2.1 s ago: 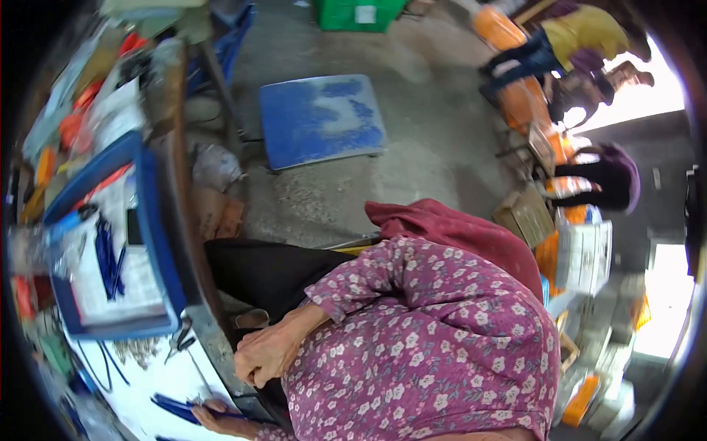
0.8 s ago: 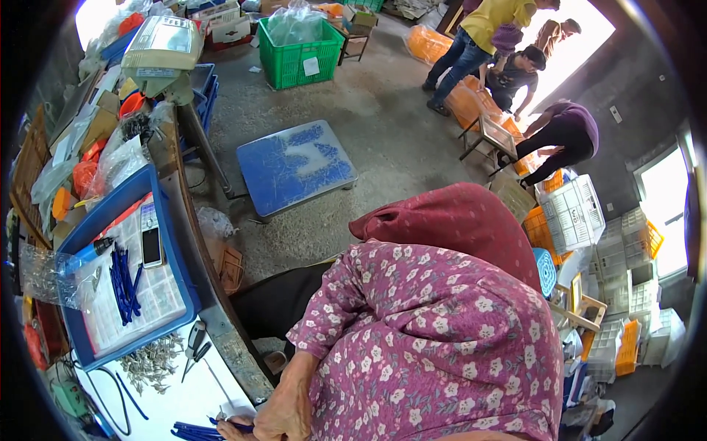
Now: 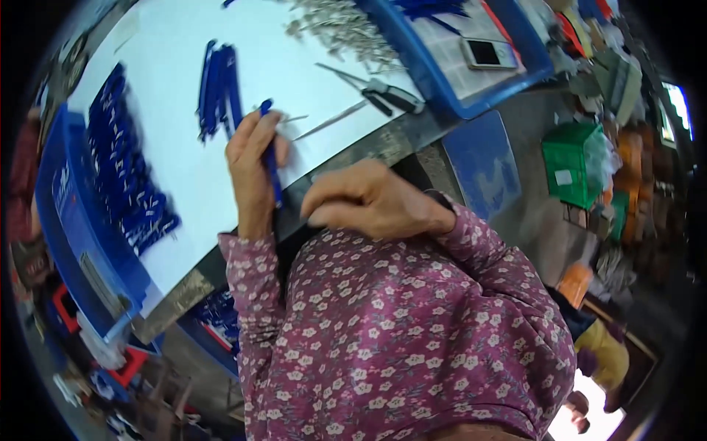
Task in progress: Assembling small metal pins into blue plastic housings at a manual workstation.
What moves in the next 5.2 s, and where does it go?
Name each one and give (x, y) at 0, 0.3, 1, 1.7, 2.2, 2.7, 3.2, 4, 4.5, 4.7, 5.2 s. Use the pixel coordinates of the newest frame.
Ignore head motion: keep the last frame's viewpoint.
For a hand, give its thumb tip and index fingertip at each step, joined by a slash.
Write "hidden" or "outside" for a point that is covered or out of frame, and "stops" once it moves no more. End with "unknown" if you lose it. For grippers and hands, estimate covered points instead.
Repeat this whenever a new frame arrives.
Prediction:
blue plastic compass leg: (271, 154) (294, 154) (288, 153) (278, 153) (290, 140) (320, 143) (317, 144) (315, 142) (312, 145) stops
blue plastic compass leg: hidden hidden hidden (437, 10) (458, 12) (399, 97) (373, 115) (361, 120) stops
threaded metal pin with thumbwheel: (287, 119) (301, 114) (290, 121) (274, 122) (287, 110) (326, 103) (324, 108) (317, 107) (314, 109) (314, 109) (318, 113)
left hand: (268, 121)/(281, 117) (282, 115)/(302, 114) (270, 122)/(290, 120) (253, 126)/(279, 119) (266, 111)/(298, 96) (313, 106)/(341, 93) (318, 111)/(338, 96) (309, 107)/(333, 97) (307, 108)/(331, 97) (307, 110)/(331, 97) (311, 116)/(332, 102)
right hand: (320, 218)/(311, 213) (361, 137)/(353, 132) (467, 33)/(460, 29) (432, 24)/(436, 16) (454, 11)/(449, 5) (405, 79)/(366, 72) (377, 96)/(349, 90) (362, 109)/(343, 96) (351, 115)/(342, 96) (348, 117)/(342, 97) (351, 119)/(344, 88)

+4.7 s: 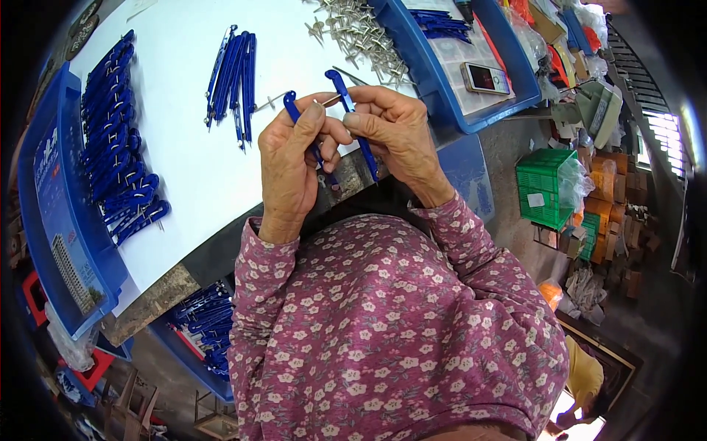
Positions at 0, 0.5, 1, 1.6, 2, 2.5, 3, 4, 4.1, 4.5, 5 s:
blue plastic compass leg: (312, 141) (314, 145) (334, 154) (341, 147) (327, 130) (339, 133) (334, 136) (335, 145) (338, 147) (337, 144) (360, 125)
blue plastic compass leg: (355, 123) (358, 123) (380, 130) (389, 124) (388, 133) (398, 130) (391, 126) (380, 141) (387, 148) (394, 157) (400, 63)
threaded metal pin with thumbwheel: (318, 105) (321, 109) (347, 118) (362, 118) (348, 120) (360, 107) (355, 108) hidden hidden hidden hidden
left hand: (313, 103)/(334, 97) (316, 110)/(336, 101) (340, 116)/(361, 111) (368, 120)/(367, 119) (366, 117)/(365, 119) (373, 106)/(378, 106) (367, 107)/(371, 105) (354, 108)/(361, 108) (358, 111)/(364, 110) (372, 119)/(372, 126) (376, 122)/(373, 118)
right hand: (350, 116)/(344, 98) (352, 119)/(347, 90) (378, 118)/(373, 102) (386, 122)/(387, 115) (384, 115)/(379, 109) (394, 108)/(385, 96) (389, 108)/(381, 94) (390, 116)/(377, 97) (389, 118)/(378, 102) (397, 123)/(388, 108) (392, 109)/(390, 115)

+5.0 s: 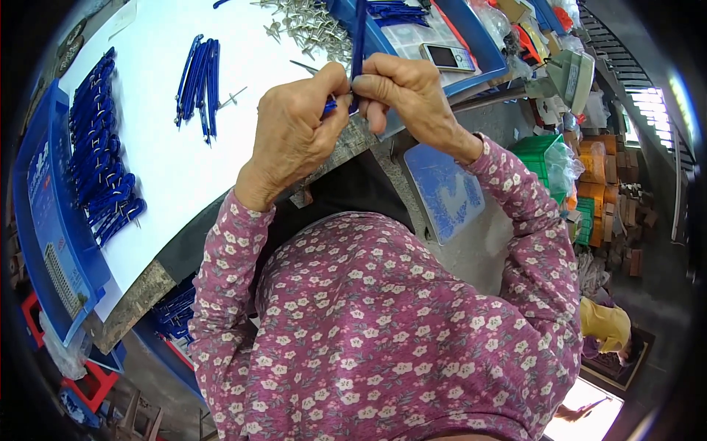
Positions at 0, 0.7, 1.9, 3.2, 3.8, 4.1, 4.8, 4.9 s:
blue plastic compass leg: (328, 107) (288, 94) (288, 68) (306, 72) (250, 65) (261, 70) (263, 86) (270, 84)
blue plastic compass leg: (359, 39) (328, 63) (336, 65) (339, 51) (318, 57) outside (338, 84) (307, 7)
left hand: (344, 102)/(341, 97) (342, 85)/(339, 73) (332, 58)/(330, 56) (341, 72)/(332, 76) (297, 52)/(293, 55) (309, 63)/(302, 63) (302, 56)/(299, 55) (307, 50)/(306, 50)
right hand: (358, 83)/(359, 93) (347, 58)/(341, 81) (367, 56)/(361, 60) (352, 50)/(356, 81) (334, 39)/(321, 78) outside/(315, 38) (374, 84)/(326, 115) (366, 18)/(296, 31)

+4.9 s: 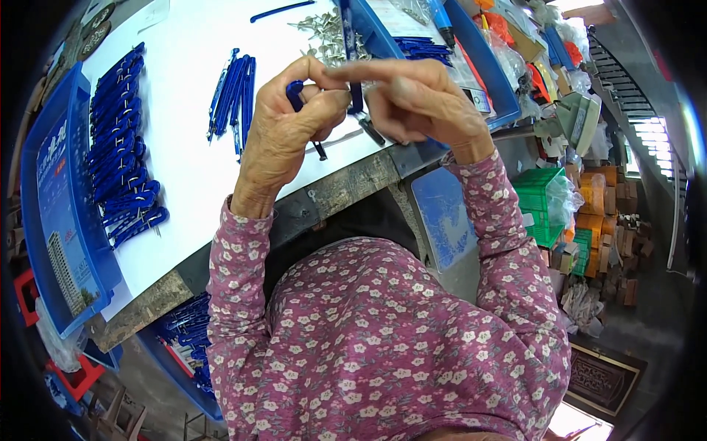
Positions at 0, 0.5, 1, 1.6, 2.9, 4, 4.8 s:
blue plastic compass leg: (306, 119) (297, 125) (321, 136) (294, 146) (259, 133) (311, 164) (305, 158)
blue plastic compass leg: (350, 55) (336, 96) (358, 117) (351, 119) (330, 134) (334, 158) (337, 148)
threaded metal pin with thumbwheel: hidden hidden (325, 102) hidden hidden (317, 130) (315, 125)
left hand: (343, 93)/(341, 91) (315, 85)/(310, 90) (313, 92)/(324, 101) (300, 126)/(295, 99) (259, 111)/(261, 101) (312, 156)/(319, 132) (305, 151)/(313, 129)
right hand: (403, 82)/(334, 72) (347, 122)/(353, 126) (348, 107)/(352, 129) (341, 111)/(331, 122) (330, 111)/(314, 125) (325, 149)/(322, 134) (326, 138)/(320, 132)

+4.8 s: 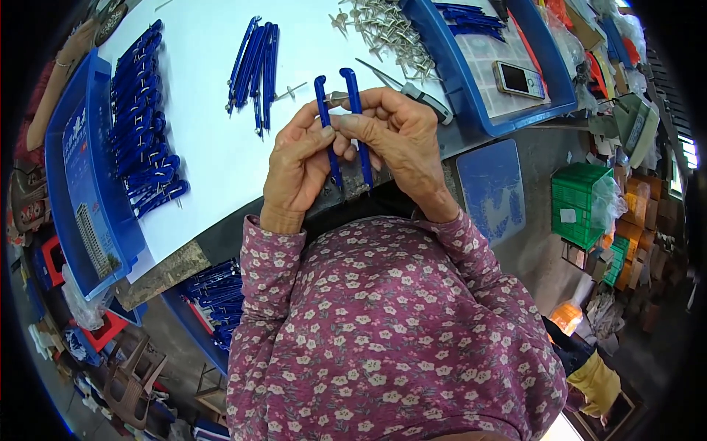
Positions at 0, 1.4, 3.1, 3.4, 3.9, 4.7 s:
blue plastic compass leg: (328, 132) (319, 137) (348, 177) (331, 173) (302, 173) (269, 192)
blue plastic compass leg: (359, 127) (356, 125) (415, 200) (387, 185) (339, 191) (297, 212)
threaded metal pin with thumbwheel: (337, 99) (335, 99) (381, 188) (358, 170) (324, 167) (291, 196)
left hand: (327, 126)/(339, 101) (322, 133)/(330, 94) (375, 191)/(384, 167) (353, 176)/(355, 152) (338, 221)/(323, 201) (272, 227)/(262, 218)
right hand: (346, 116)/(342, 107) (357, 105)/(343, 110) (424, 193)/(436, 135) (374, 175)/(366, 143) (335, 175)/(339, 161) (318, 212)/(281, 171)

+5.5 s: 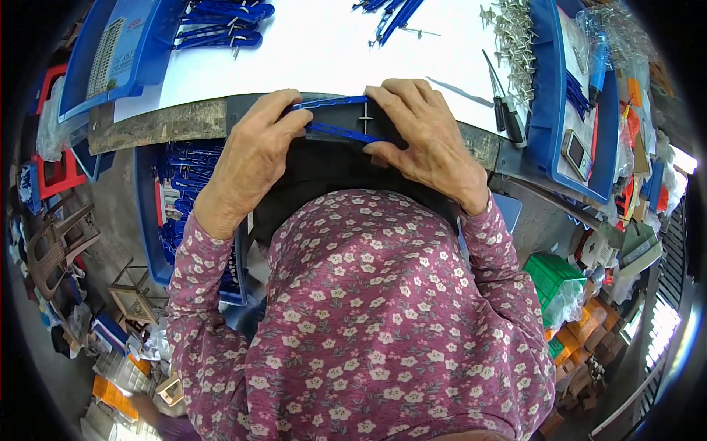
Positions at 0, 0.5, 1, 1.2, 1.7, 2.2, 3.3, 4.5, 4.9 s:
blue plastic compass leg: (335, 101) (340, 103) (237, 110) (311, 107) (231, 111) (329, 110) (282, 120) (256, 111) (350, 111)
blue plastic compass leg: (345, 133) (346, 133) (246, 135) (317, 135) (240, 133) (331, 135) (288, 138) (260, 127) (350, 131)
threaded metal pin with thumbwheel: (366, 118) (369, 120) (268, 114) (345, 120) (260, 112) (353, 126) (304, 126) (282, 114) (375, 123)
left hand: (295, 132)/(304, 113) (299, 124)/(304, 115) (209, 142)/(210, 130) (267, 140)/(273, 132) (215, 143)/(215, 135) (291, 139)/(285, 140) (258, 151)/(250, 151) (220, 135)/(223, 124) (298, 128)/(305, 119)
right hand: (376, 147)/(372, 88) (378, 151)/(378, 94) (288, 137)/(276, 92) (360, 142)/(347, 96) (293, 124)/(269, 90) (368, 134)/(359, 100) (334, 132)/(317, 100) (303, 126)/(292, 105) (387, 139)/(382, 107)

